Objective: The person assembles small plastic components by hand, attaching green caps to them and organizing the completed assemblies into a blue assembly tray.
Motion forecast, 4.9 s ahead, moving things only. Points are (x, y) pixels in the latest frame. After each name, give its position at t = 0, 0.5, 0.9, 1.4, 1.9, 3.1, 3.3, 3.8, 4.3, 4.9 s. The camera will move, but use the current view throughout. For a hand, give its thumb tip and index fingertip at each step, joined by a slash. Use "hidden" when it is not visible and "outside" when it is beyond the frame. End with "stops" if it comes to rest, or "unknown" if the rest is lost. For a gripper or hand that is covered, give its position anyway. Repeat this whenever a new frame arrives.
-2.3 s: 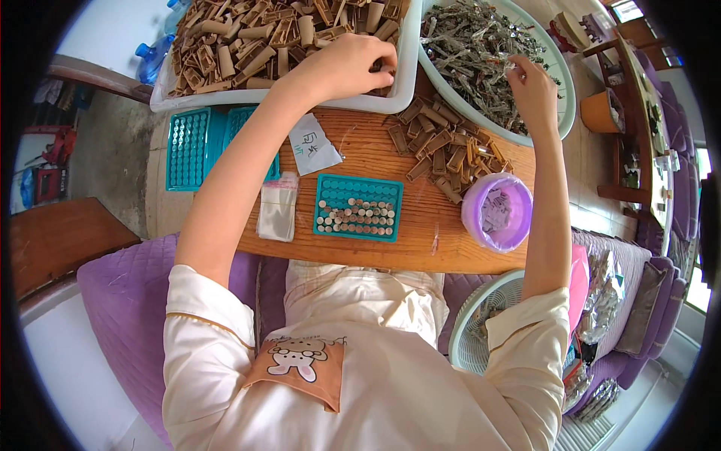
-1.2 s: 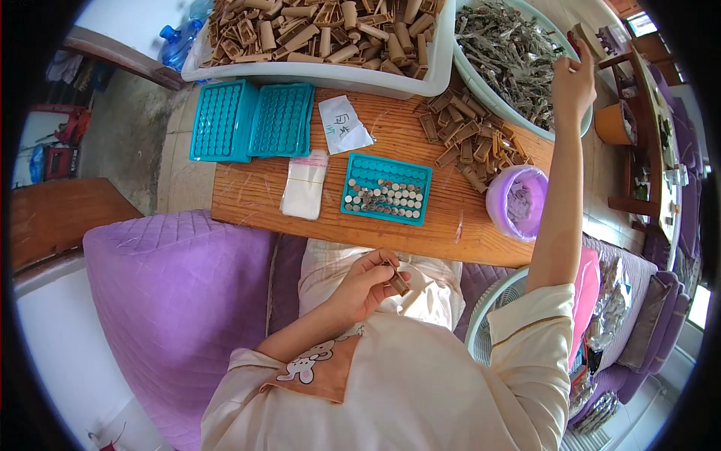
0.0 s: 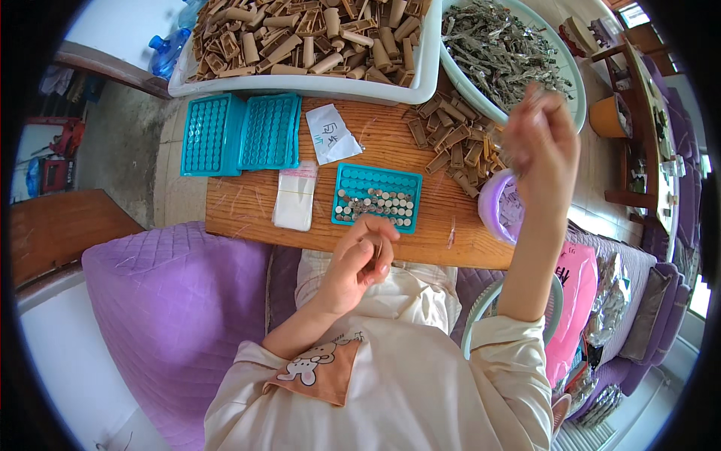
brown plastic half shell: (374, 253) (350, 230) (363, 225) (391, 246) (393, 245) (380, 236) (379, 247) (377, 251) (364, 245) (373, 254)
LED circuit with wire bundle: (527, 107) (385, 223) (398, 233) (411, 249) (410, 251) (384, 237) (384, 241) (379, 255) (369, 239) (374, 247)
left hand: (365, 242)/(395, 235) (387, 228)/(378, 213) (354, 233)/(382, 213) (393, 263)/(397, 226) (401, 266)/(403, 224) (375, 241)/(376, 212) (376, 252)/(380, 225) (377, 258)/(378, 236) (358, 244)/(360, 221) (370, 245)/(379, 233)
right hand: (526, 113)/(522, 110) (392, 249)/(399, 224) (401, 243)/(408, 230) (407, 258)/(415, 253) (411, 262)/(414, 253) (398, 251)/(400, 217) (392, 260)/(394, 228) (385, 259)/(382, 233) (417, 197)/(414, 188) (394, 245)/(392, 231)

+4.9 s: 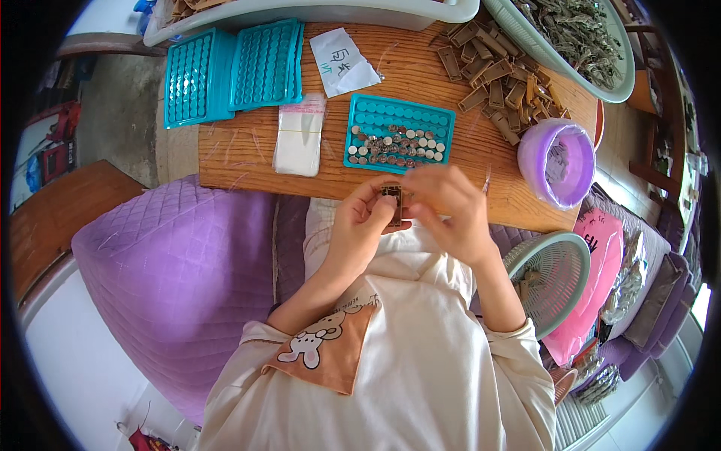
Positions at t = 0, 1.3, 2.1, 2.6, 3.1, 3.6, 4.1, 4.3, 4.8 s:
brown plastic half shell: (392, 205) (394, 191) hidden hidden hidden hidden (400, 199) (396, 185) (404, 189)
LED circuit with wire bundle: (393, 197) (393, 193) (328, 158) (338, 167) (345, 171) (342, 160) (403, 200) (394, 184) (405, 183)
left hand: (389, 195)/(400, 180) (398, 199)/(405, 178) (362, 168)/(357, 145) (361, 175)/(357, 152) (363, 183)/(360, 157) (356, 192)/(363, 158) (396, 206)/(416, 193) (393, 191)/(408, 171) (406, 192)/(412, 161)
right hand: (419, 195)/(417, 178) (411, 207)/(410, 197) (399, 134)/(392, 109) (403, 115)/(393, 103) (403, 117)/(394, 106) (464, 120)/(459, 103) (433, 144)/(427, 126) (426, 137)/(418, 120) (440, 168)/(448, 150)

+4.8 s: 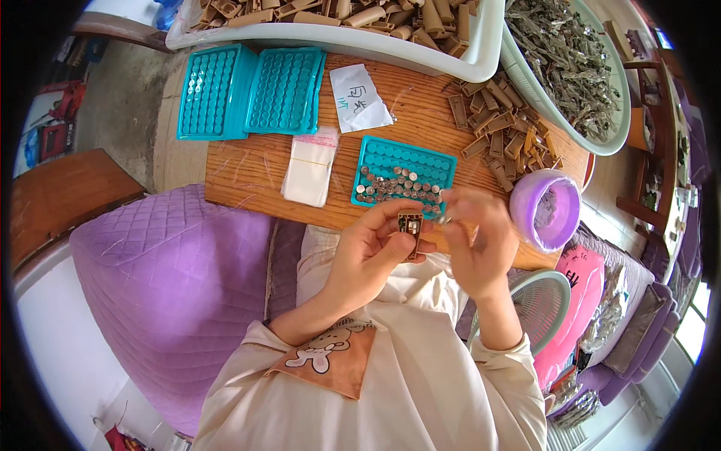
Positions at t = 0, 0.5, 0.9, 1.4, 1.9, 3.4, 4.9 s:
brown plastic half shell: (410, 231) (428, 238) (437, 285) (416, 267) (423, 236) (433, 232) (400, 216)
LED circuit with wire bundle: (411, 225) (428, 239) (437, 286) (425, 266) (439, 233) (446, 202) (431, 229)
silver button battery: (444, 220) (436, 244) hidden hidden hidden hidden hidden
brown plastic cover shell: hidden hidden hidden hidden (486, 177) (451, 229) (408, 220)
left hand: (412, 236)/(419, 206) (431, 254)/(435, 220) (435, 295)/(443, 272) (411, 278)/(428, 258) (426, 240)/(437, 215) (437, 253)/(437, 200) (383, 208)/(421, 193)
right hand: (443, 214)/(454, 202) (438, 241)/(452, 239) (445, 285)/(445, 259) (461, 155)/(469, 151) (468, 171)/(480, 177) (437, 246)/(449, 222) (532, 206)/(534, 199)

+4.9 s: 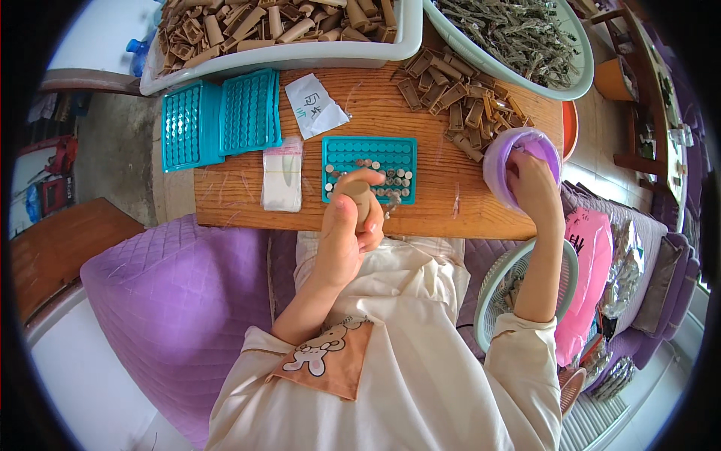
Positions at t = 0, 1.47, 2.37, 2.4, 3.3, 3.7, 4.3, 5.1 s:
brown plastic half shell: (355, 201) (403, 223) (421, 248) (422, 250) hidden hidden hidden hidden
brown plastic cover shell: (364, 203) (407, 223) (423, 248) (425, 250) hidden hidden hidden hidden
brown plastic half shell: hidden hidden hidden hidden hidden hidden (422, 118) (388, 186)
LED circuit with wire bundle: hidden hidden hidden hidden hidden hidden (576, 6) (444, 162)
left hand: (332, 195)/(375, 177) (394, 205)/(415, 201) (418, 231)/(434, 235) (421, 236)/(436, 238) outside outside (426, 142)/(436, 117) (439, 191)/(428, 142)
right hand: (511, 172)/(511, 165) (428, 213)/(431, 209) (439, 241)/(440, 233) (440, 245)/(442, 236) (552, 186)/(549, 174) (510, 47)/(510, 36) (587, 9)/(583, 3) (463, 161)/(461, 144)

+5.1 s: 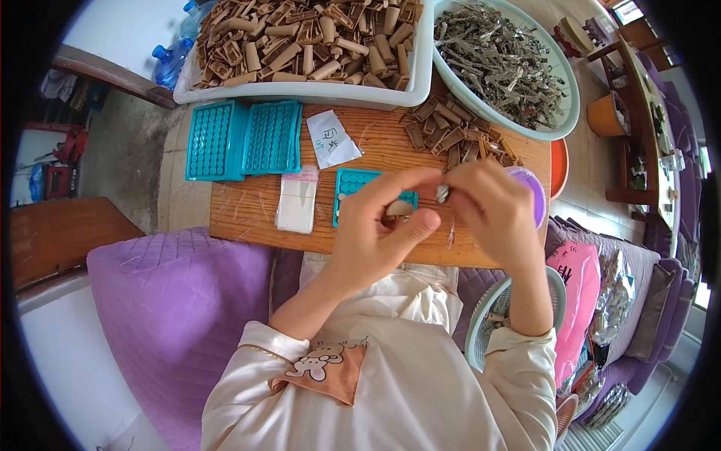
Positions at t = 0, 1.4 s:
brown plastic half shell: (398, 210) (279, 205)
LED circuit with wire bundle: (443, 193) (309, 214)
left hand: (438, 214)/(432, 176) (271, 213)/(280, 196)
right hand: (459, 192)/(457, 178) (467, 219)/(466, 209)

